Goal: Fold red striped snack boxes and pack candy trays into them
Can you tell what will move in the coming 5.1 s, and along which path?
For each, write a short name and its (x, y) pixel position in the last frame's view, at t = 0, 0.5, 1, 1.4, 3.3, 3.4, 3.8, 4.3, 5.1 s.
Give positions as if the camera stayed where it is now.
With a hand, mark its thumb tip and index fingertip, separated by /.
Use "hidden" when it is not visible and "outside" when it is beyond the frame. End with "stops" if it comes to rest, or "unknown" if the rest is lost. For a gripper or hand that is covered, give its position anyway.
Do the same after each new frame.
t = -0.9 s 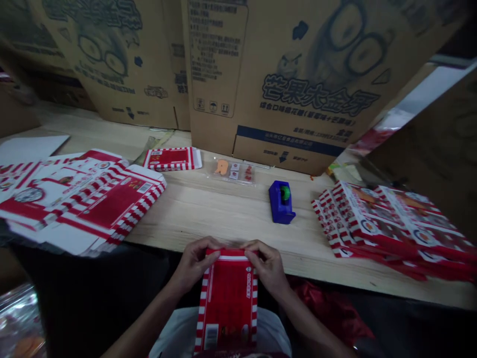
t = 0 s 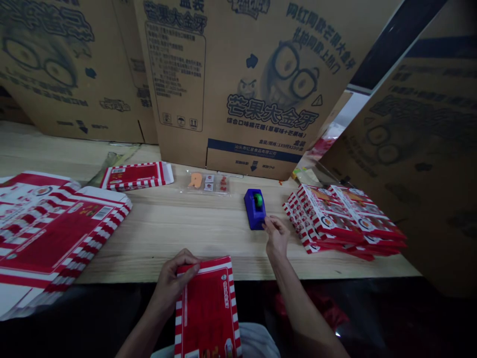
red striped snack box: (206, 310) (211, 322) (216, 323) (217, 323) (356, 201) stops
red striped snack box: (60, 237) (60, 237) (60, 237) (60, 237) hidden (93, 209) (199, 239) (207, 257) (208, 288)
left hand: (199, 265)/(199, 270) (206, 264)/(202, 270) (215, 266)/(212, 273) (215, 269)/(215, 274) unknown
right hand: (267, 221)/(266, 224) (262, 230)/(261, 236) (216, 276)/(226, 264) (219, 270)/(224, 268) unknown

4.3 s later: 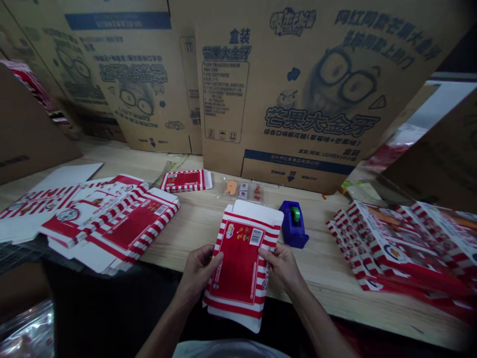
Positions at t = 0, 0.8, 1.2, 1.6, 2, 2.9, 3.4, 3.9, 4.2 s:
red striped snack box: (240, 263) (239, 294) (239, 291) (241, 291) (241, 289) (244, 292) (246, 295) (244, 286) (241, 272)
left hand: (225, 254)/(226, 251) (223, 252)/(226, 243) (229, 243)/(229, 234) (229, 244)/(228, 253) (229, 241)/(223, 255) (232, 254)/(236, 250) (229, 266)/(235, 258) (228, 249)/(229, 243) (228, 250)/(228, 240)
right hand: (258, 251)/(256, 246) (261, 251)/(255, 247) (259, 248)/(256, 238) (256, 246)/(254, 247) (254, 243)/(246, 246) (260, 252)/(259, 255) (259, 266)/(258, 260) (258, 253)/(258, 255) (250, 250)/(247, 250)

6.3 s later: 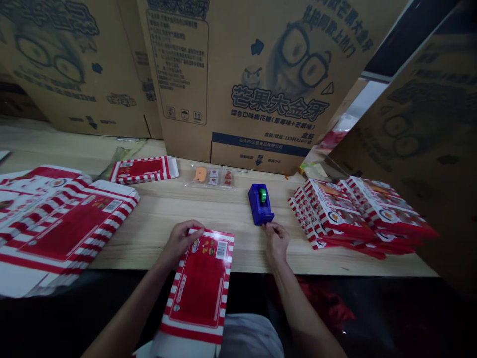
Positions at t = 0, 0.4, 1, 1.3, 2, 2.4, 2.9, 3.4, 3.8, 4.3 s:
red striped snack box: (200, 286) (182, 306) (169, 292) (176, 255) (179, 242) (168, 241) (167, 246) (173, 248) (179, 254) (184, 251)
clear wrapped candy tray: (212, 177) (212, 177) (212, 177) (212, 177) (214, 192) (228, 202) (235, 247) (232, 249) (240, 250) hidden
left hand: (205, 231)/(203, 233) (211, 244)/(209, 245) (192, 238)/(194, 238) (148, 217)/(147, 219) (174, 273)/(192, 222) (170, 267)/(176, 222) (175, 268)/(180, 221) (178, 275)/(189, 228) (185, 283)/(195, 234) (195, 275)/(198, 230)
right hand: (268, 224)/(265, 229) (218, 250)/(225, 254) (204, 241)/(198, 242) (200, 197)/(202, 200) (206, 172)/(208, 175) (233, 179)/(230, 172) (215, 228)/(204, 225) (215, 230)/(210, 222) (260, 232)/(259, 227) unknown

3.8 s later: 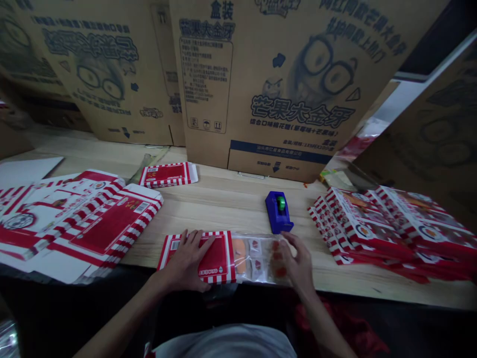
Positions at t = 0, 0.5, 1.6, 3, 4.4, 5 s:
red striped snack box: (198, 257) (204, 255) (231, 313) (229, 316) (231, 305) (233, 315)
left hand: (204, 286)/(213, 238) (213, 279)/(216, 235) (220, 272)/(216, 266) (213, 262)/(215, 268) (222, 261)/(220, 264) (224, 261)/(222, 265)

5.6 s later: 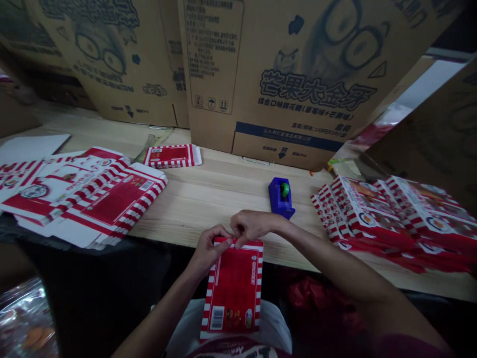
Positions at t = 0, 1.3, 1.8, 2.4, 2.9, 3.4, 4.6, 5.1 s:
red striped snack box: (234, 286) (255, 244) (393, 200) hidden hidden (376, 203) stops
red striped snack box: (116, 199) hidden hidden (176, 201) (227, 241) (234, 237) (235, 270) (238, 273)
right hand: (235, 250)/(241, 238) (287, 238)/(292, 232) (409, 231)/(413, 226) (239, 235)/(238, 216) (246, 233)/(241, 229) (251, 226)/(249, 220) (249, 225)/(247, 227) (244, 222)/(244, 224)

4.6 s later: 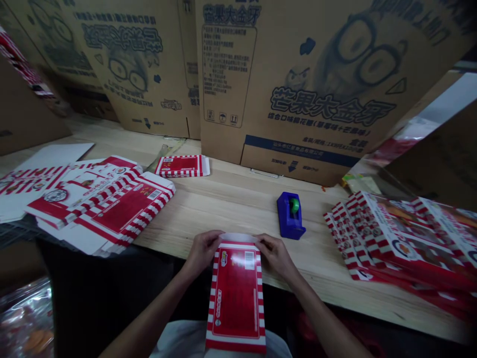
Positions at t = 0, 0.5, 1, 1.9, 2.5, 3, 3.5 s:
red striped snack box: (237, 293) (240, 296) (237, 300) (241, 297) (232, 302) (216, 276) (201, 279)
left hand: (225, 239)/(227, 238) (230, 238)/(235, 235) (230, 244)/(230, 248) (234, 244)/(230, 245) (233, 251)/(231, 246) (218, 229)/(215, 225) (221, 230)/(220, 230)
right hand: (254, 243)/(252, 244) (250, 239)/(249, 241) (254, 248)/(244, 247) (257, 246)/(261, 251) (259, 256)/(256, 252) (297, 220)/(296, 225) (299, 239)/(296, 242)

